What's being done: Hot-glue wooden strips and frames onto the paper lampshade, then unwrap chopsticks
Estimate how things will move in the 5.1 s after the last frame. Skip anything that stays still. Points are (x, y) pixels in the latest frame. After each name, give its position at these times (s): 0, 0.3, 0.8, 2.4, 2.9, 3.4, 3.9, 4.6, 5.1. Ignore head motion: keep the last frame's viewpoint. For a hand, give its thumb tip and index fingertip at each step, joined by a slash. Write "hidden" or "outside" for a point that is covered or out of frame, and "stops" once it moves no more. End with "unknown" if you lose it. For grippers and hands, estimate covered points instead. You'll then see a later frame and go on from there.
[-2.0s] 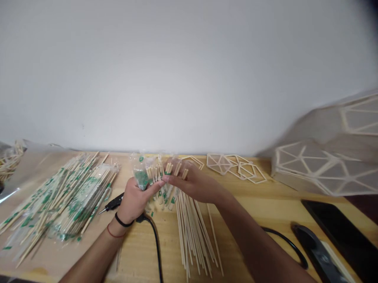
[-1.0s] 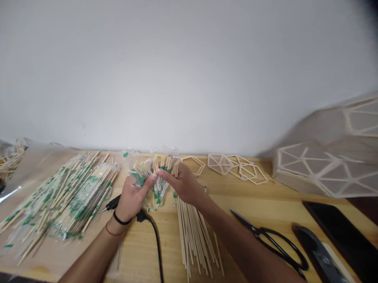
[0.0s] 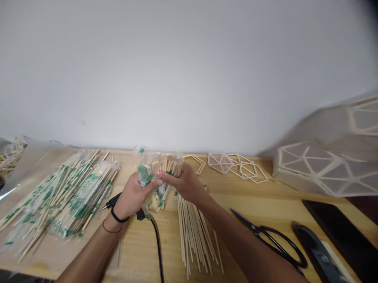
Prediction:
bunch of empty green-printed plastic wrappers: (144, 175) (132, 174) (139, 175) hidden (134, 198) (142, 208) (135, 199) (144, 205) (153, 204)
large bundle of wooden chopsticks: (162, 178) (161, 178) (161, 180) (159, 192) (159, 195) (161, 194) (161, 195) (158, 194) (161, 198)
left hand: (165, 180)/(157, 183) (155, 171)/(149, 177) (158, 174)/(150, 181) unknown
right hand: (156, 173)/(160, 177) (157, 172)/(160, 175) (160, 177)/(158, 178) (158, 188)/(155, 186) (158, 191)/(154, 190) (162, 194)/(155, 199) (159, 193)/(153, 196) (157, 195)/(150, 201) unknown

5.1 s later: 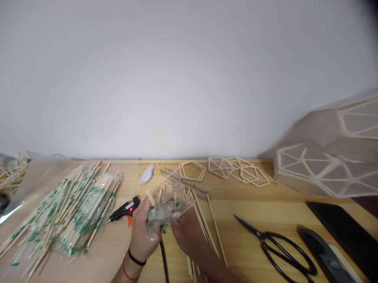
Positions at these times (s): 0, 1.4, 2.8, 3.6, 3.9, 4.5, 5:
bunch of empty green-printed plastic wrappers: (157, 215) (152, 185) (134, 185) (139, 191) (141, 190) (145, 191) (156, 207)
large bundle of wooden chopsticks: (164, 208) (170, 211) (162, 210) (163, 206) (165, 203) (169, 205) (168, 218)
left hand: (158, 213)/(160, 203) (171, 188)/(169, 184) (150, 174)/(149, 190) (162, 185)/(165, 190) (154, 181)/(156, 186) (165, 187)/(163, 193) (186, 222)/(177, 234)

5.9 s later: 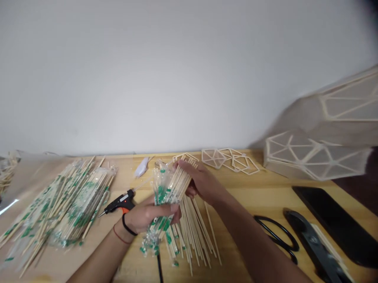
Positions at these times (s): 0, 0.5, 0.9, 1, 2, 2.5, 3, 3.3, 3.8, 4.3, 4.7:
bunch of empty green-printed plastic wrappers: (159, 200) (152, 200) (151, 199) (152, 199) (156, 203) (151, 193) (148, 190) (146, 192) (135, 188) (145, 194) (135, 181)
large bundle of wooden chopsticks: (171, 200) (163, 194) (162, 187) (164, 187) (184, 169) (245, 132) (170, 169) (172, 166) (230, 139) (164, 179) (188, 176)
left hand: (179, 206)/(175, 219) (167, 188)/(174, 202) (174, 197)/(172, 204) (174, 196)/(169, 207) (174, 200)/(181, 209) (161, 184)/(162, 200) (157, 182)/(159, 198) (158, 181)/(163, 195) (145, 168)/(153, 181) (168, 198)/(156, 197) (146, 166)/(149, 176)
right hand: (176, 159)/(173, 172) (157, 155)/(159, 166) (158, 152)/(159, 165) (160, 150)/(160, 164) (193, 125)/(194, 140) (268, 103)/(266, 122) (144, 166)/(168, 173) (151, 155)/(161, 165) (197, 131)/(207, 141) (147, 176)/(154, 185) (165, 150)/(178, 168)

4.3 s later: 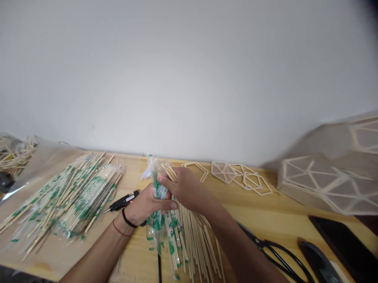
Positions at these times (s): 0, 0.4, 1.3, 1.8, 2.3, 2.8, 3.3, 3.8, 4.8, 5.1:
bunch of empty green-printed plastic wrappers: (156, 197) (147, 182) (139, 179) (138, 178) (145, 177) (153, 181) (157, 187) (152, 190) (152, 189) (147, 187)
large bundle of wooden chopsticks: (176, 185) (202, 185) hidden hidden hidden hidden hidden hidden hidden hidden
small bundle of wrapped chopsticks: (175, 236) (175, 236) (175, 236) (167, 227) (161, 207) (172, 197) (187, 191) (193, 192) (194, 190) (194, 187)
left hand: (181, 205)/(166, 202) (161, 169)/(160, 179) (149, 163)/(144, 181) (148, 161)/(144, 179) (163, 179)/(163, 178) (173, 188)/(175, 180) (177, 193)/(178, 187) (174, 192)/(171, 194) (175, 189)/(165, 198) (166, 183)/(159, 197)
right hand: (158, 179)/(165, 189) (182, 156)/(192, 175) (167, 192)/(173, 186) (154, 194)/(159, 193) (162, 180)/(162, 181) (171, 177)/(169, 177) (181, 182)/(169, 189) (174, 184)/(182, 200) (175, 186)/(174, 195) (178, 184)/(171, 190)

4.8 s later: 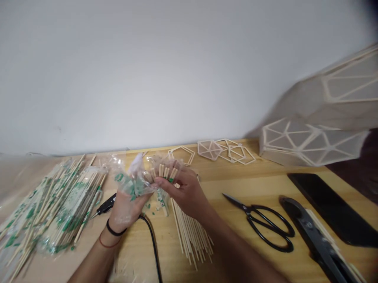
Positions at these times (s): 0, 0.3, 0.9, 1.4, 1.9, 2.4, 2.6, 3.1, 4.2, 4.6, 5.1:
bunch of empty green-printed plastic wrappers: (133, 186) (128, 184) (140, 190) (139, 185) (141, 186) (145, 195) (142, 197) (145, 198) (149, 196) (153, 197) (157, 191)
small bundle of wrapped chopsticks: (163, 181) (162, 179) (163, 178) (162, 185) (164, 183) (165, 191) (162, 192) (160, 192) (165, 190) (168, 193) (172, 188)
left hand: (157, 180)/(149, 192) (147, 176)/(143, 192) (149, 186)/(153, 180) (155, 183)/(153, 185) (154, 184)/(156, 183) (155, 191)/(152, 203) (152, 194)/(153, 202) (151, 199)/(152, 207) (153, 202)/(161, 207) (158, 202)/(159, 211) unknown
right hand: (156, 177)/(158, 186) (158, 175)/(153, 182) (159, 174)/(163, 186) (152, 180)/(156, 192) (154, 178)/(158, 191) (159, 184)/(161, 197) (158, 188)/(155, 198) (155, 192)/(151, 203) (159, 188)/(157, 201) (164, 193)/(157, 201) unknown

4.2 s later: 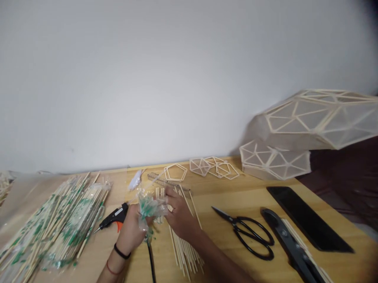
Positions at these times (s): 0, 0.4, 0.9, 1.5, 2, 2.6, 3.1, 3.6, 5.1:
bunch of empty green-printed plastic wrappers: (148, 208) (151, 210) (155, 204) (159, 196) (156, 200) (151, 199) (151, 200) (156, 200) (152, 205)
small bundle of wrapped chopsticks: (161, 203) (164, 206) (167, 200) (172, 194) (171, 193) (164, 190) (166, 193) (169, 208) (187, 185)

